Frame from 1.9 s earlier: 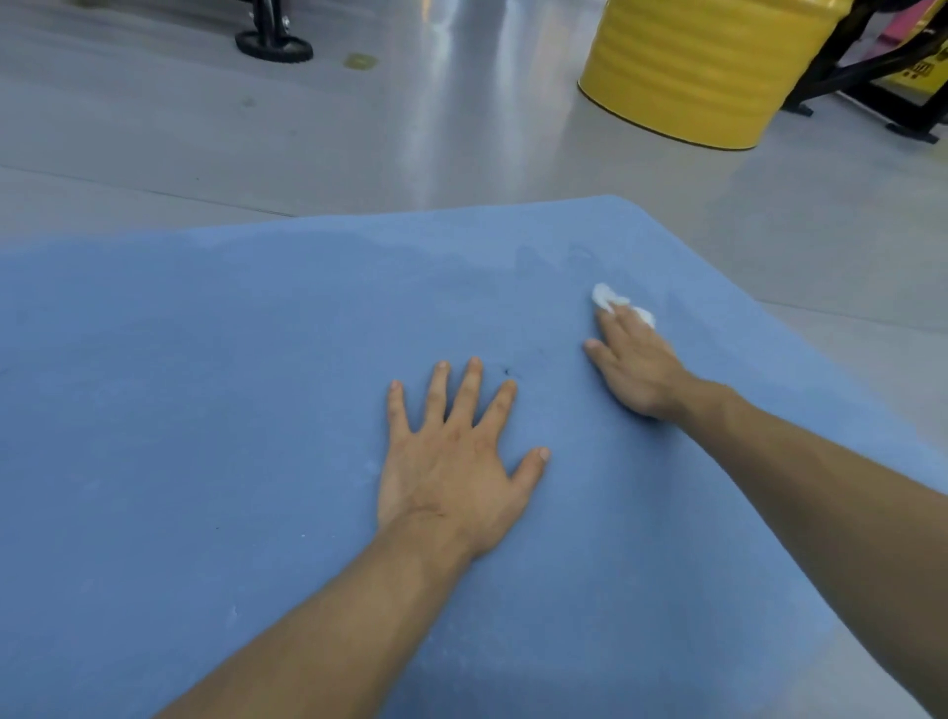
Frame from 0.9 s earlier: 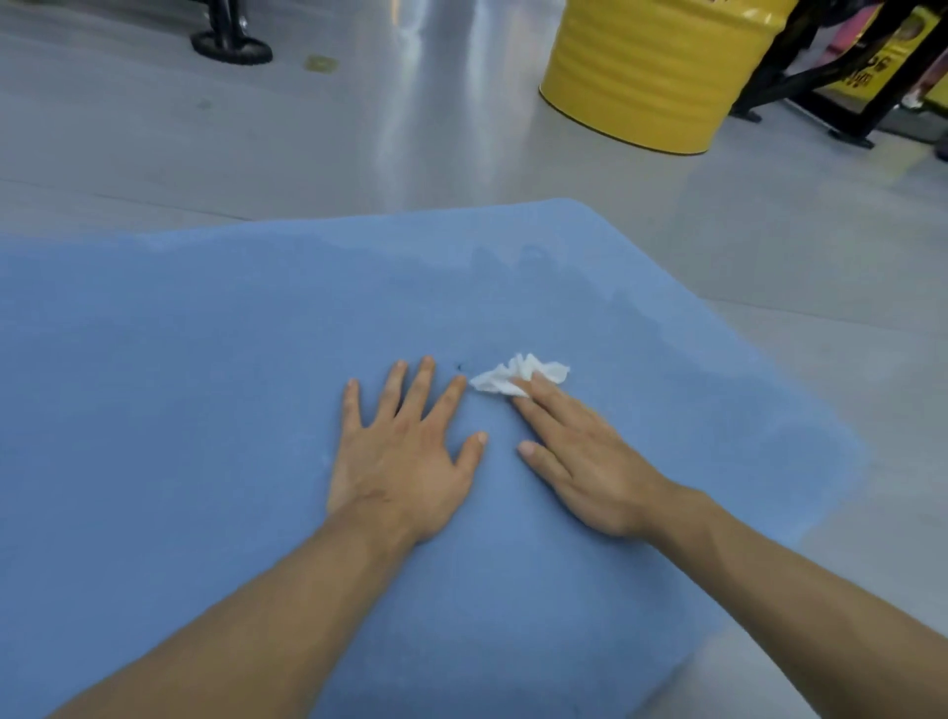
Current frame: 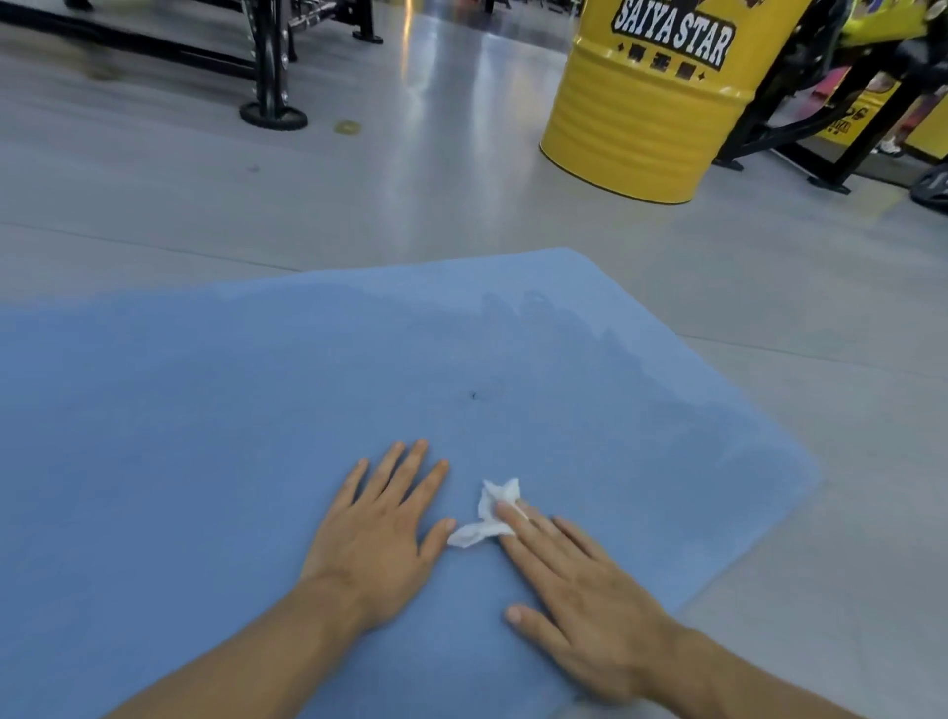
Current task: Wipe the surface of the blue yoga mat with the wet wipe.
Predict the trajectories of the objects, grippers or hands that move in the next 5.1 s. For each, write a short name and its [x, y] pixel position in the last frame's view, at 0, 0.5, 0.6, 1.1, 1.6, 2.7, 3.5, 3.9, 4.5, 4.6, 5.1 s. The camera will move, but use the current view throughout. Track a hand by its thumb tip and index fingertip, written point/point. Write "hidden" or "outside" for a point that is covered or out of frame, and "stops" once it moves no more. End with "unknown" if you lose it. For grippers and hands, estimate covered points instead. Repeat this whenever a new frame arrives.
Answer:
white wet wipe: [490, 513] [348, 399] [302, 417] [30, 632] outside outside outside outside [361, 567] [440, 534] [627, 446]
blue yoga mat: [296, 482] [296, 482] [296, 482] [296, 482] [296, 482] [36, 557] [21, 580] [109, 548] [293, 501] stops
left hand: [445, 524]/[433, 479] [238, 569]/[239, 509] [191, 576]/[198, 505] outside/[10, 571] outside outside outside outside outside/[270, 590] [295, 701]/[341, 561] [467, 560]/[456, 507]
right hand: [507, 602]/[499, 520] [324, 463]/[353, 406] [279, 491]/[308, 425] outside/[42, 641] outside outside/[248, 702] outside outside [357, 637]/[391, 523] [432, 586]/[462, 498] [608, 465]/[647, 446]

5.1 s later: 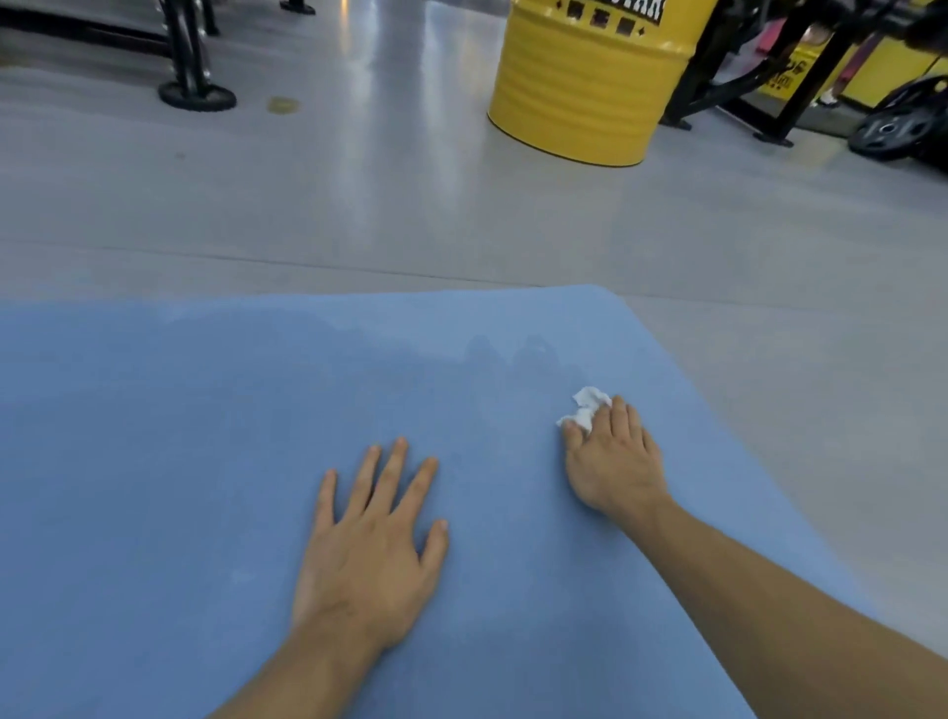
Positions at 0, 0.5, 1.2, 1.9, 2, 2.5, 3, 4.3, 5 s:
white wet wipe: [588, 406] [403, 330] [529, 339] [598, 363] [579, 357] [599, 342] [631, 400] [659, 380] [734, 493]
left hand: [435, 534]/[422, 484] [442, 536]/[424, 474] [440, 529]/[420, 465] [439, 529]/[418, 466] [439, 530]/[418, 466] [441, 531]/[422, 465] [438, 529]/[418, 468] [438, 526]/[419, 468] [502, 489]/[475, 429]
right hand: [571, 426]/[608, 404] [400, 356]/[408, 323] [513, 351]/[539, 330] [581, 381]/[620, 368] [561, 368]/[605, 356] [571, 369]/[599, 348] [604, 413]/[647, 395] [610, 394]/[655, 385] [706, 516]/[749, 491]

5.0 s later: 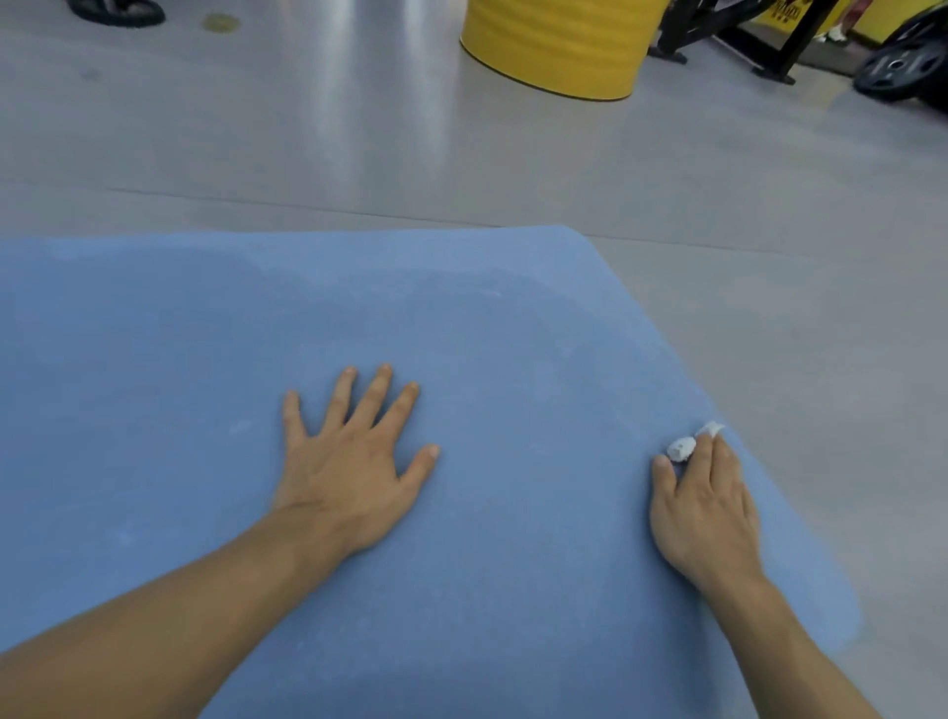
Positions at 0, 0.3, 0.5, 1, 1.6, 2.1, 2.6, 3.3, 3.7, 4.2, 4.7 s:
white wet wipe: [690, 443] [606, 314] [576, 283] [683, 431] [552, 324] [461, 250] [473, 249] [498, 239] [314, 249] [390, 256] [299, 257]
left hand: [432, 440]/[410, 377] [471, 422]/[438, 356] [473, 420]/[439, 353] [470, 418]/[439, 352] [475, 417]/[443, 352] [469, 417]/[439, 351] [470, 417]/[440, 351] [469, 419]/[442, 354] [413, 441]/[396, 366] [248, 469]/[243, 406] outside
right hand: [659, 467]/[706, 440] [568, 331]/[606, 319] [547, 304]/[579, 287] [663, 459]/[703, 434] [425, 271]/[453, 254] [451, 262]/[469, 250] [469, 271]/[499, 256] [473, 260]/[505, 240] [312, 284]/[322, 247] [370, 283]/[396, 254] [286, 288]/[316, 258]

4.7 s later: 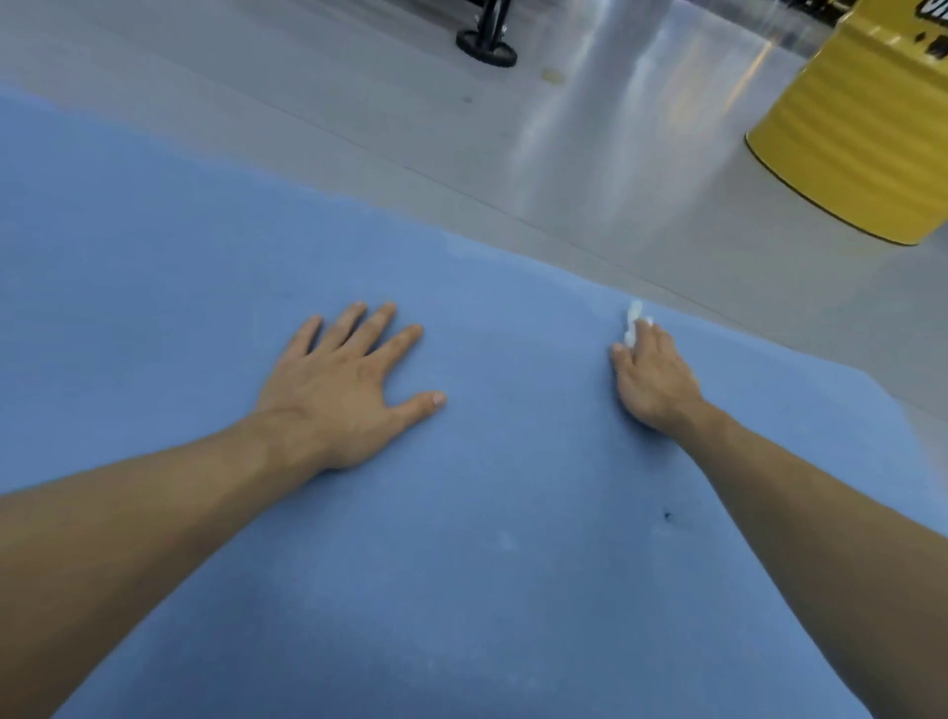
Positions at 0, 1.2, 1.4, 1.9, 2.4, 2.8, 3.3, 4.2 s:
white wet wipe: [635, 322] [491, 244] [466, 258] [428, 395] [379, 680] outside outside outside
left hand: [441, 388]/[417, 317] [401, 379]/[392, 309] [387, 393]/[383, 326] [333, 506]/[342, 411] outside/[269, 611] outside [313, 704]/outside outside
right hand: [617, 347]/[641, 325] [446, 271]/[469, 265] [434, 308]/[449, 267] [374, 500]/[399, 410] outside/[339, 675] outside [469, 620]/[498, 573] [578, 524]/[581, 563]

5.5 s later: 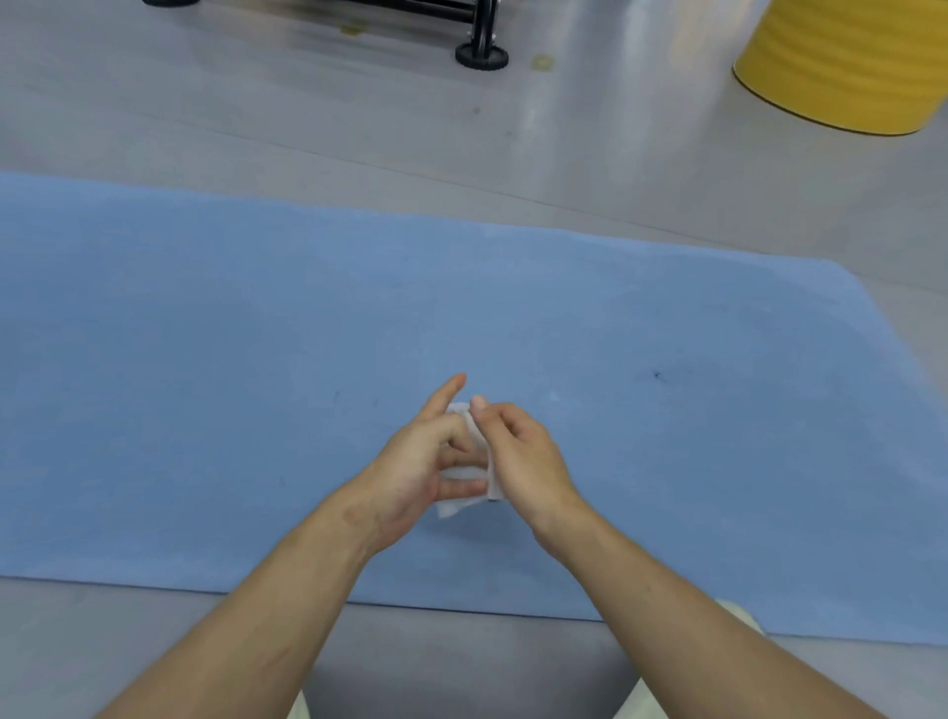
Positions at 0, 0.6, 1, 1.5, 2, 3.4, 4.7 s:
white wet wipe: [468, 463] [460, 456] [419, 420] [447, 377] [463, 356] [492, 353] [495, 326]
left hand: [474, 448]/[479, 374] [468, 433]/[472, 432] [408, 383]/[410, 392] [462, 425]/[460, 394] [463, 360]/[465, 331] [495, 396]/[492, 348] [488, 359]/[492, 323]
right hand: [473, 403]/[465, 419] [477, 436]/[475, 431] [533, 429]/[526, 425] [538, 400]/[556, 368] [538, 399]/[556, 368] [537, 398]/[555, 364] [536, 397]/[555, 359]

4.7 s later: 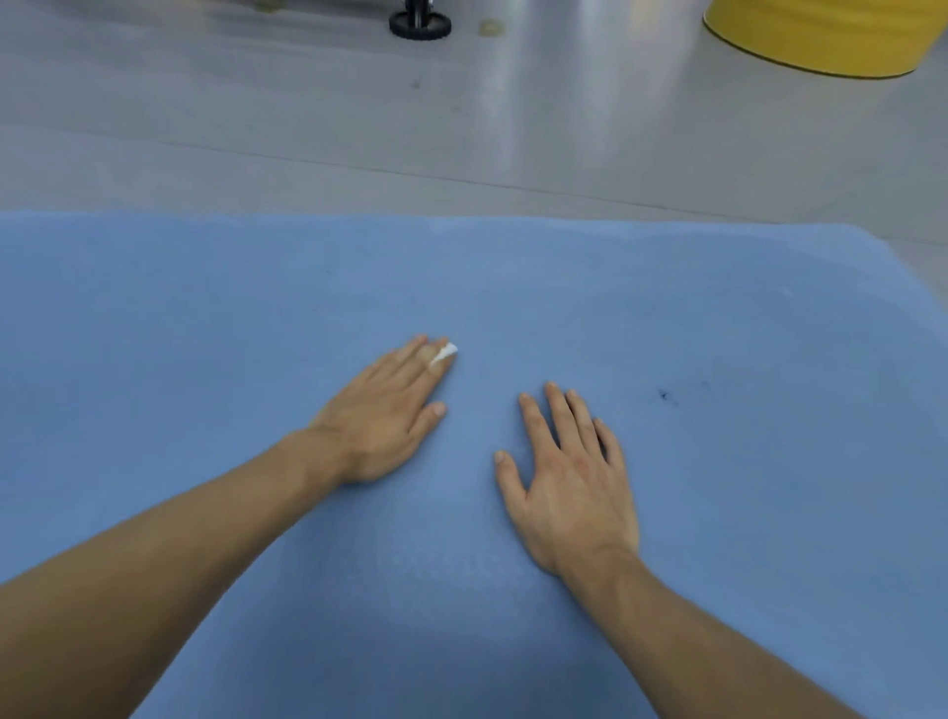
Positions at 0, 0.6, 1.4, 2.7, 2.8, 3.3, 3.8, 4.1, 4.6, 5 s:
white wet wipe: [444, 353] [323, 318] [262, 330] [326, 401] [377, 441] [402, 385] [327, 382] [420, 461] [414, 358] [370, 464]
left hand: [438, 401]/[443, 347] [339, 351]/[325, 311] [289, 396]/[282, 340] [345, 521]/[362, 437] [388, 579]/[412, 486] [404, 415]/[419, 367] [334, 440]/[342, 376] [426, 560]/[433, 447] [426, 410]/[421, 348] [398, 595]/[417, 484]

